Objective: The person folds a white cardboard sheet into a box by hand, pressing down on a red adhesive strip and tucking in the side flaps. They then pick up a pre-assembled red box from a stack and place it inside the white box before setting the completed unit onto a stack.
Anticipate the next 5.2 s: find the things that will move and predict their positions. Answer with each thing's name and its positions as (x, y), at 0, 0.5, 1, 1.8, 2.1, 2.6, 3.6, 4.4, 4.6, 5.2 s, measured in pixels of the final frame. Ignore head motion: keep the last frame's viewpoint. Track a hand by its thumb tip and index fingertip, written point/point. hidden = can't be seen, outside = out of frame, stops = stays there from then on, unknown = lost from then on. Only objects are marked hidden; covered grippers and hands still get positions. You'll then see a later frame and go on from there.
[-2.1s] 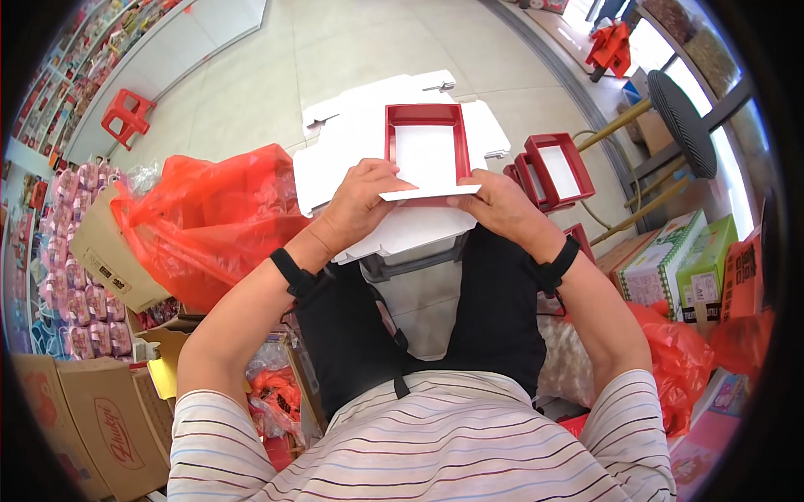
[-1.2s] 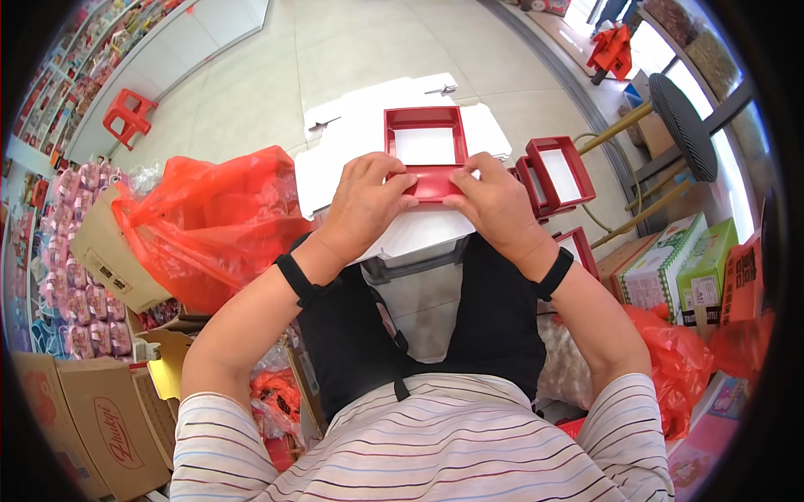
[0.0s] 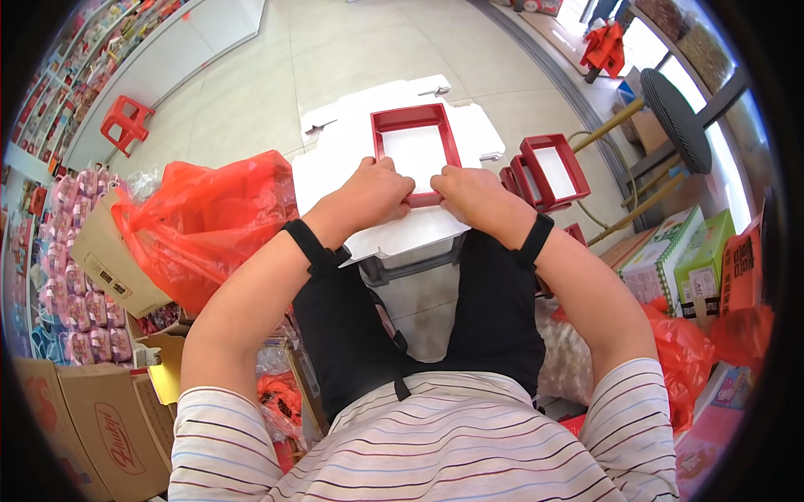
red cardboard tray box with white interior: (415, 153) (422, 152) (434, 153) (559, 151) (612, 231) (579, 256) (575, 256) (578, 241) stops
white die-cut cardboard sheet with red underside: (361, 148) (361, 148) (361, 148) (361, 148) (361, 148) (361, 148) (361, 148) (361, 148) (392, 165) (393, 158)
left hand: (400, 212)/(396, 201) (399, 209)/(397, 200) (403, 209)/(401, 196) (388, 246)/(387, 213) (388, 248)/(389, 213) (388, 246)/(390, 211) (392, 259)/(389, 213) (380, 254)/(380, 215) (382, 256)/(380, 218) (370, 228)/(373, 216)
right hand: (445, 199)/(443, 193) (444, 195)/(440, 194) (442, 192)/(436, 192) (560, 216)/(556, 204) (593, 262)/(597, 262) (561, 286)/(564, 286) (560, 283)/(569, 282) (474, 227)/(471, 192) (473, 229)/(469, 196) (471, 208)/(469, 189)

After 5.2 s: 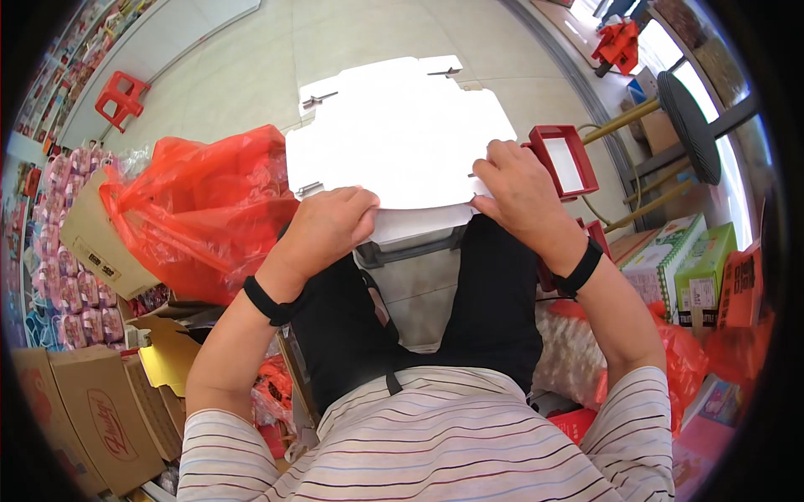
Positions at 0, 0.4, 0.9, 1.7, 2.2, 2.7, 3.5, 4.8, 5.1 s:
left hand: (370, 213)/(374, 201) (370, 180)/(362, 175) (372, 170)/(358, 173) (374, 179)/(368, 161) (384, 196)/(379, 171) (377, 180)/(376, 166) (384, 191)/(389, 167) (388, 168)/(362, 166) (390, 185)/(396, 163)
right hand: (480, 198)/(480, 177) (453, 171)/(462, 162) (447, 163)/(458, 156) (447, 167)/(454, 156) (438, 185)/(440, 160) (446, 168)/(440, 158) (436, 179)/(429, 168) (431, 166)/(440, 162) (435, 179)/(430, 164)

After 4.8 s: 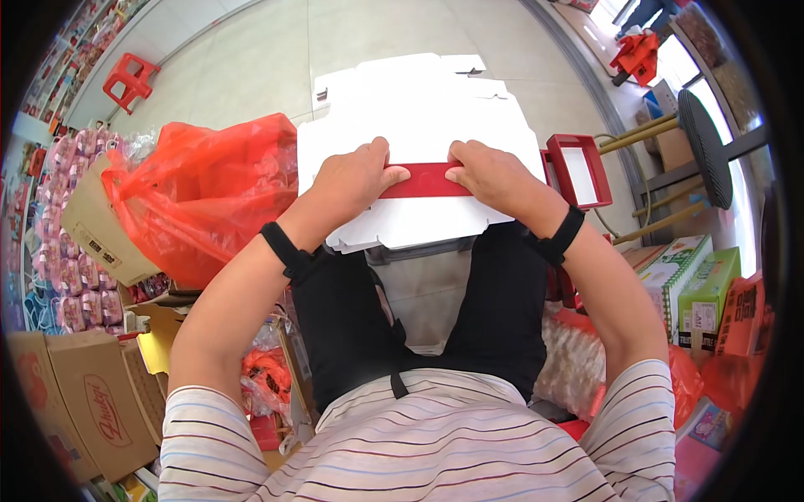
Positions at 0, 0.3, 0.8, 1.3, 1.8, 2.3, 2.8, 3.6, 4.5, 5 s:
white die-cut cardboard sheet with red underside: (417, 129) (419, 129) (420, 130) (426, 132) (426, 123) (436, 161) (408, 156) (413, 134) (413, 130) (418, 128)
left hand: (405, 170)/(378, 166) (406, 189)/(414, 166) (399, 228)/(396, 188) (448, 222)/(447, 187) (428, 178)/(435, 165) (355, 149)/(372, 146) (354, 207)/(350, 201) (387, 172)/(370, 177) (391, 176)/(370, 172) (389, 181)/(385, 167)
right hand: (449, 172)/(459, 167) (453, 186)/(449, 170) (455, 226)/(460, 183) (463, 222)/(468, 184) (548, 192)/(536, 153) (488, 236)/(477, 227) (452, 236)/(450, 226) (443, 179)/(459, 181) (439, 185)/(455, 177) (436, 180)/(445, 158)

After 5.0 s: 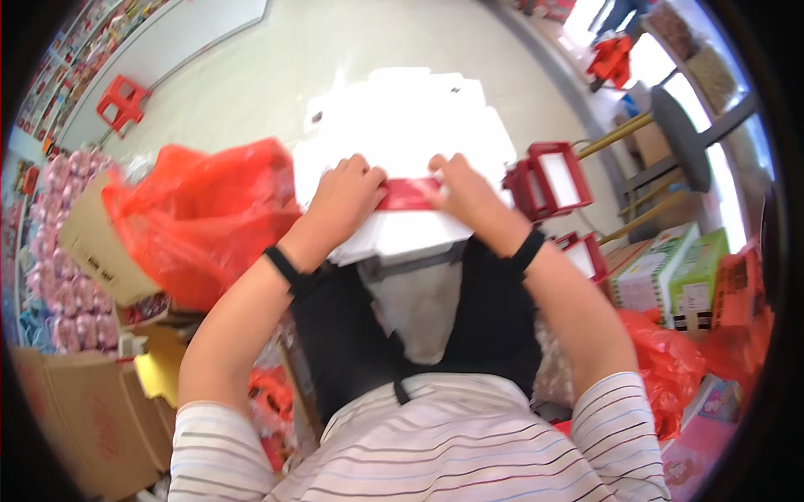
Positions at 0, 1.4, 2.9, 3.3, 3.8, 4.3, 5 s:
white die-cut cardboard sheet with red underside: (406, 143) (407, 145) (411, 143) (417, 139) (414, 179) (398, 166) (400, 144)
left hand: (382, 193)/(378, 181) (387, 199)/(379, 184) (405, 218)/(401, 189) (398, 182)/(413, 178) (355, 175)/(372, 168) (369, 258)/(375, 229) (375, 188)/(360, 188)
right hand: (425, 190)/(432, 170) (441, 194)/(450, 180) (473, 223)/(465, 199) (529, 186)/(512, 156) (451, 250)/(444, 241) (443, 237)/(436, 221) (440, 177)/(458, 174)

